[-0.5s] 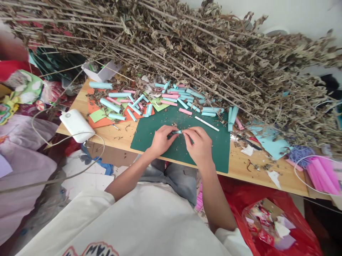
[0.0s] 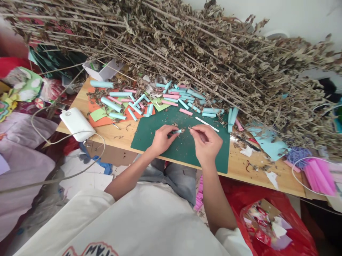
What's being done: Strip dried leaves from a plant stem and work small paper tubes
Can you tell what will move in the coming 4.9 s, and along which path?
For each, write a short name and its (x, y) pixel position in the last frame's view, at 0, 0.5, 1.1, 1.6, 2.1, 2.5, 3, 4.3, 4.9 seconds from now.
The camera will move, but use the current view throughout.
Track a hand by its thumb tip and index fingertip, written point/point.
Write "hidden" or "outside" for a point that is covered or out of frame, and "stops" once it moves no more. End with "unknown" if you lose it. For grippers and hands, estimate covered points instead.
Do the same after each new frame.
small light-blue paper tube: (178, 132) (177, 132) (177, 132) (178, 132) (167, 126) (169, 126) (176, 127) (178, 131) (178, 132)
left hand: (179, 134)/(179, 131) (178, 134)/(178, 131) (177, 133)/(178, 131) (177, 134)/(178, 131) (169, 128)/(168, 126) (170, 129)/(170, 127) (176, 130)/(176, 127) (180, 133)/(181, 131) (179, 133)/(181, 131)
right hand: (193, 130)/(191, 130) (184, 132)/(182, 131) (181, 131)/(180, 127) (182, 137)/(180, 130) (184, 132)/(181, 130) (179, 128)/(176, 127) (187, 130)/(184, 129) (185, 131)/(180, 129) (181, 133)/(186, 126)

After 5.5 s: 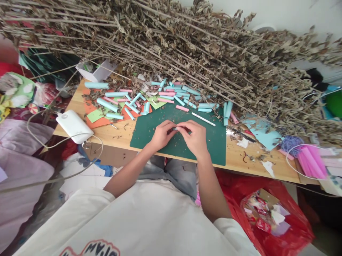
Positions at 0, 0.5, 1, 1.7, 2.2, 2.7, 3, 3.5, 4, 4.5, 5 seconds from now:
small light-blue paper tube: (176, 129) (176, 128) (175, 127) (175, 127) (176, 127) (175, 127) (175, 127) (176, 127) (170, 122) (171, 123) (174, 124)
thin white stick: (204, 119) (204, 119) (210, 114) (196, 122) (181, 123) (179, 124) (181, 123) (179, 124) (198, 125) (191, 121) (191, 121)
right hand: (179, 127)/(176, 127) (189, 124)/(187, 120) (210, 114)/(209, 114) (199, 121)/(202, 120) (181, 126)/(178, 125) (183, 124)/(181, 123) (183, 124)/(180, 123) (182, 124)/(180, 124) (204, 128)/(204, 126) (177, 130)/(175, 127) (181, 126)/(179, 125)

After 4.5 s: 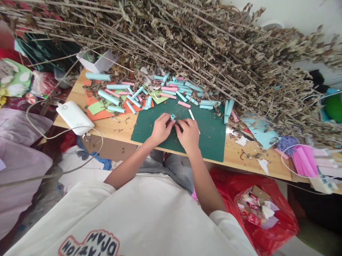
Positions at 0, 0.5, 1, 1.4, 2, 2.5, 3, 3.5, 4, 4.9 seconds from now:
small light-blue paper tube: (173, 118) (176, 120) (175, 121) (177, 122) (178, 123) (178, 124) (178, 124) (169, 117) (174, 120) (175, 122)
left hand: (174, 121)/(175, 120) (177, 123)/(176, 124) (176, 123)/(176, 124) (178, 125)/(179, 123) (179, 126)/(180, 124) (179, 127)/(180, 124) (178, 126)/(180, 125) (172, 119)/(174, 118) (176, 122)/(176, 120) (175, 124)/(177, 123)
right hand: (178, 126)/(177, 122) (183, 122)/(181, 121) (183, 121)/(182, 121) (188, 122)/(187, 119) (184, 124)/(179, 120) (182, 122)/(179, 123) (181, 123)/(178, 124) (181, 129)/(181, 124) (186, 118)/(184, 118) (180, 123)/(175, 122)

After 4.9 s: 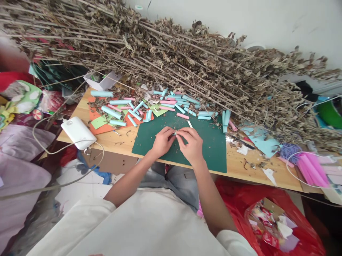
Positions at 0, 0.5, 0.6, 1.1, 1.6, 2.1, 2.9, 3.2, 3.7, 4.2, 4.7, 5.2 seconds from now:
left hand: (175, 136)/(177, 134) (176, 135)/(177, 134) (176, 135)/(177, 135) (176, 135)/(177, 135) (177, 136)/(178, 135) (176, 136)/(179, 134) (175, 136)/(179, 134) (175, 136)/(178, 135) (174, 136)/(178, 134) (174, 133)/(175, 132) (172, 131)/(174, 128) (177, 136)/(179, 132)
right hand: (179, 135)/(175, 134) (178, 134)/(178, 125) (177, 135)/(178, 125) (179, 133)/(176, 134) (179, 133)/(176, 129) (179, 135)/(176, 135) (179, 135)/(178, 132) (177, 134)/(177, 132) (176, 136)/(177, 133) (165, 116)/(164, 115) (183, 124)/(181, 125) (179, 133)/(178, 133)

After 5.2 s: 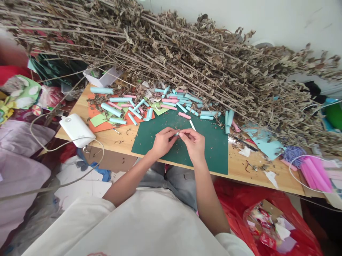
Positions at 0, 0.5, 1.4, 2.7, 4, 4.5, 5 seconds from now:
thin white stick: (193, 128) (193, 128) (206, 131) (186, 132) (183, 130) (185, 128) (183, 127)
right hand: (180, 133)/(179, 133) (180, 137)/(176, 135) (202, 131)/(202, 130) (183, 131)/(181, 131) stops

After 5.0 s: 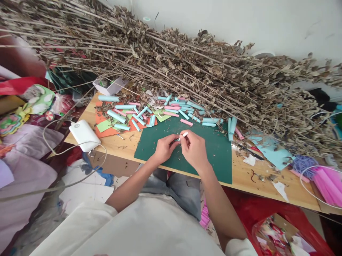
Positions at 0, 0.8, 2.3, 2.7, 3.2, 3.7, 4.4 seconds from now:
small light-blue paper tube: (178, 139) (180, 142) (146, 131) (149, 133) stops
thin white stick: (184, 134) (219, 138) (194, 136) stops
left hand: (181, 142)/(181, 140) (181, 143)/(181, 141) (145, 140)/(154, 135) (162, 156)/(162, 147) (184, 152)/(186, 136) (173, 126)/(183, 116) (172, 138)/(181, 129)
right hand: (183, 137)/(181, 138) (223, 136)/(218, 138) (192, 145)/(189, 144) (208, 160)/(205, 157) (196, 143)/(196, 139) (206, 134)/(209, 129) (234, 58)/(243, 50)

